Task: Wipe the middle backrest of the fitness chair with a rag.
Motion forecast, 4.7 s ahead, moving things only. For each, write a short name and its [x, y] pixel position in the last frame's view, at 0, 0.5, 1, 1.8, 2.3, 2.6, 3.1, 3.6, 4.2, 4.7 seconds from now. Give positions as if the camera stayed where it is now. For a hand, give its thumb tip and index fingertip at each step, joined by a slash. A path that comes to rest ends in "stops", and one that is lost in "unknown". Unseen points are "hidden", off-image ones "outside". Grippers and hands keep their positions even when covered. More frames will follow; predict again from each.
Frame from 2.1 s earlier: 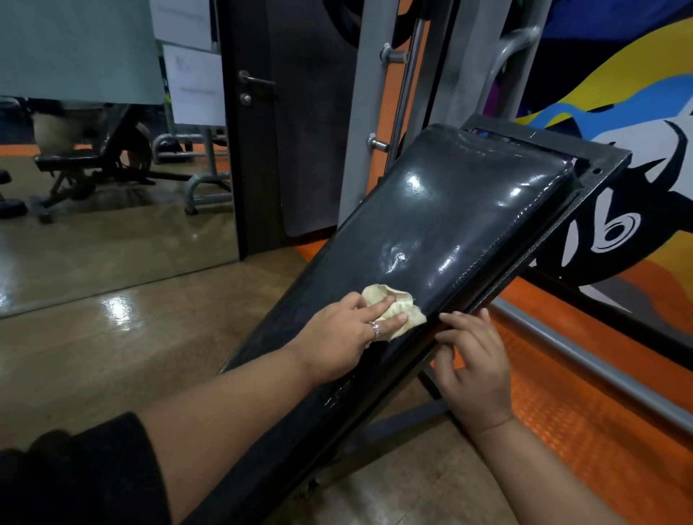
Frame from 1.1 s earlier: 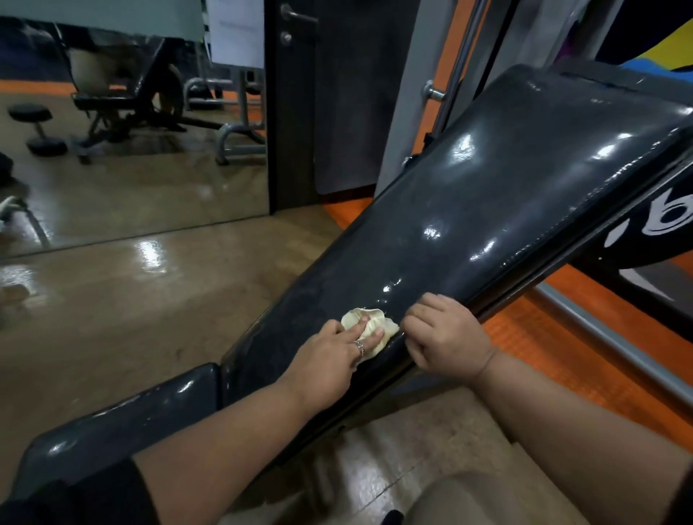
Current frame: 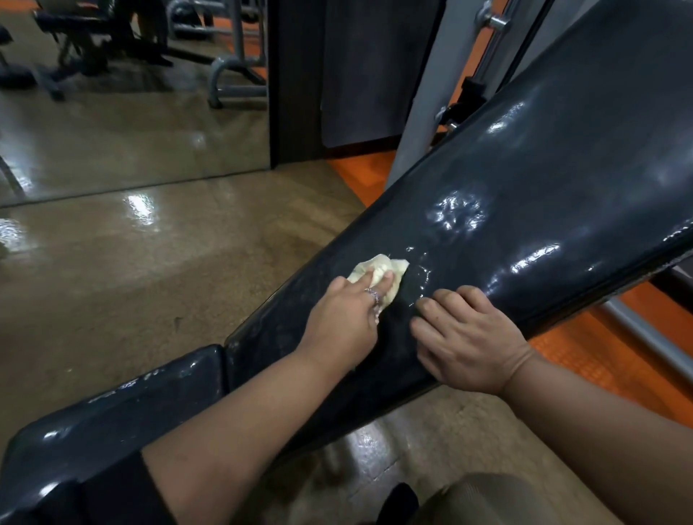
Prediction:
pale yellow rag: [380, 279] [338, 281] [340, 264] [306, 298] [331, 286] [351, 275] [345, 261] [345, 293] [360, 328] [354, 355]
left hand: [375, 299]/[394, 262] [334, 273]/[338, 262] [331, 257]/[333, 253] [302, 288]/[301, 277] [324, 272]/[324, 270] [345, 276]/[350, 266] [337, 262]/[343, 252] [342, 299]/[352, 271] [358, 337]/[370, 299] [352, 370]/[362, 326]

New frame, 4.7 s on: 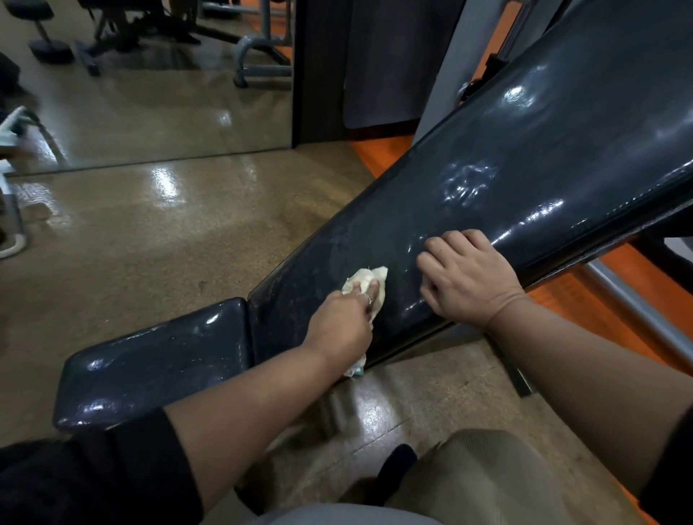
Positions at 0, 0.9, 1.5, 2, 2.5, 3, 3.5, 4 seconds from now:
pale yellow rag: [367, 298] [384, 328] [369, 332] [363, 329] [351, 286] [426, 271] [406, 287] [404, 269]
left hand: [364, 310]/[375, 274] [367, 350]/[401, 309] [363, 359]/[381, 316] [359, 355]/[373, 310] [347, 298]/[362, 263] [417, 290]/[442, 248] [389, 310]/[421, 269] [392, 292]/[420, 254]
right hand: [428, 269]/[436, 263] [425, 269]/[436, 261] [410, 282]/[415, 273] [410, 273]/[415, 269] [411, 275]/[416, 268] [524, 195]/[527, 196] [493, 216]/[497, 221] [440, 244]/[447, 245]

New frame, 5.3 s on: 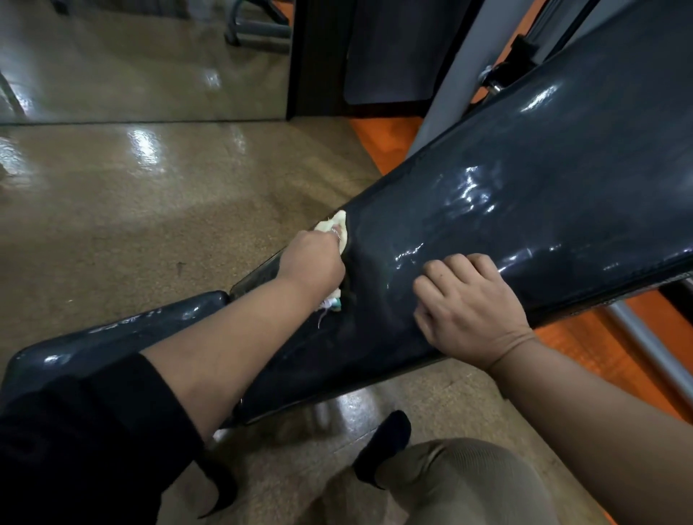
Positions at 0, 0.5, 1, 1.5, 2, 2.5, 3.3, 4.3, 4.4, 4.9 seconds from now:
pale yellow rag: [334, 249] [318, 244] [313, 250] [327, 275] [319, 300] [337, 304] [326, 317] [332, 359] [320, 354] [346, 359]
left hand: [324, 243]/[326, 242] [307, 241]/[311, 236] [307, 240]/[309, 233] [321, 262]/[331, 236] [318, 290]/[326, 262] [335, 306]/[343, 280] [328, 318]/[334, 280] [315, 407]/[337, 357] [309, 392]/[331, 348] [349, 379]/[359, 335]

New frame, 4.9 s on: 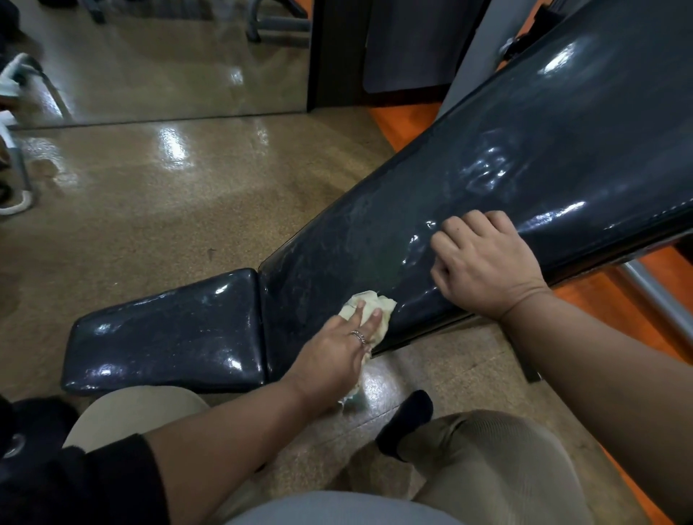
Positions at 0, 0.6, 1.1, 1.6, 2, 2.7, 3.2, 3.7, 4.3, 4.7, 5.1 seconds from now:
pale yellow rag: [367, 319] [382, 259] [346, 208] [368, 248] [374, 312] [351, 296] [323, 247] [309, 239] [304, 248] [321, 248] [303, 278]
left hand: [369, 337]/[379, 297] [364, 279]/[391, 249] [337, 205]/[351, 184] [361, 263]/[382, 229] [362, 333]/[389, 297] [340, 313]/[363, 279] [317, 257]/[331, 228] [305, 239]/[309, 233] [300, 243]/[300, 243] [315, 241]/[319, 226] [293, 264]/[296, 257]
right hand: [445, 250]/[453, 246] [444, 248]/[453, 248] [443, 245]/[451, 248] [442, 251]/[450, 246] [443, 256]/[453, 251] [397, 291]/[405, 286] [397, 282]/[403, 277] [397, 280]/[397, 264] stops

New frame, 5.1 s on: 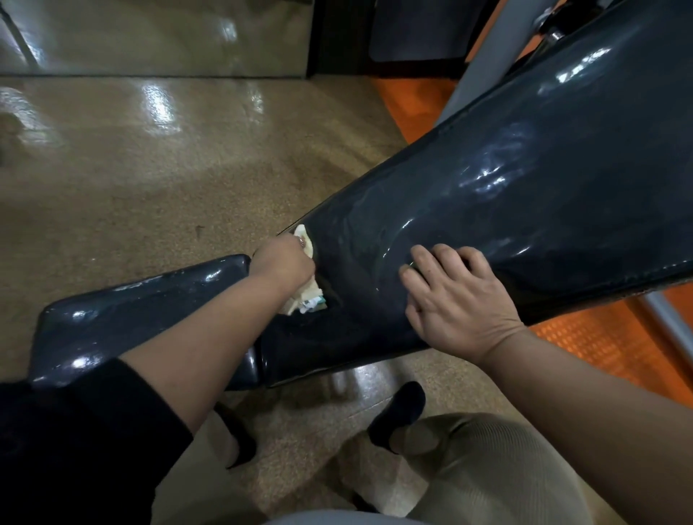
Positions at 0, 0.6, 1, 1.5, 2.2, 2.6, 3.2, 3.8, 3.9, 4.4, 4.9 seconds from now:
pale yellow rag: [305, 273] [328, 284] [316, 238] [325, 284] [321, 316] [335, 348] [348, 351] [342, 336] [349, 339] [345, 319] [348, 323]
left hand: [295, 257]/[298, 248] [325, 292]/[338, 258] [311, 237]/[317, 210] [323, 290]/[332, 254] [320, 321]/[328, 288] [324, 376]/[346, 337] [342, 371]/[364, 330] [344, 340]/[350, 301] [349, 350]/[363, 309] [347, 326]/[356, 285] [338, 344]/[360, 309]

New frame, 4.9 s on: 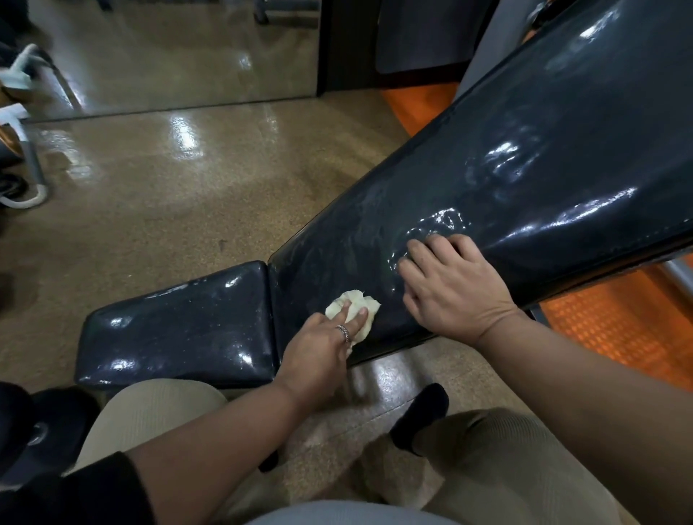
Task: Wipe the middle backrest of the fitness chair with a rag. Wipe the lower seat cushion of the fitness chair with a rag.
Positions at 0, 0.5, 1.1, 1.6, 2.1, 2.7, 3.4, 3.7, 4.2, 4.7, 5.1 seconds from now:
pale yellow rag: [353, 316] [339, 230] [299, 270] [307, 243] [312, 260] [306, 313] [325, 322] [329, 321] [325, 327] [321, 298] [332, 280]
left hand: [344, 336]/[364, 302] [327, 244]/[346, 215] [295, 267]/[295, 262] [302, 238]/[302, 228] [305, 264]/[312, 239] [297, 296]/[296, 295] [316, 298]/[312, 297] [320, 326]/[310, 296] [330, 344]/[330, 319] [216, 368]/[202, 328] [185, 372]/[126, 341]
right hand: [411, 276]/[419, 269] [414, 275]/[417, 264] [414, 274]/[417, 262] [414, 273]/[418, 262] [412, 272]/[417, 262] [411, 274]/[416, 263] [412, 278]/[421, 269] [358, 293]/[367, 279] [316, 314]/[313, 297] [311, 311]/[316, 269] [331, 295]/[324, 259]

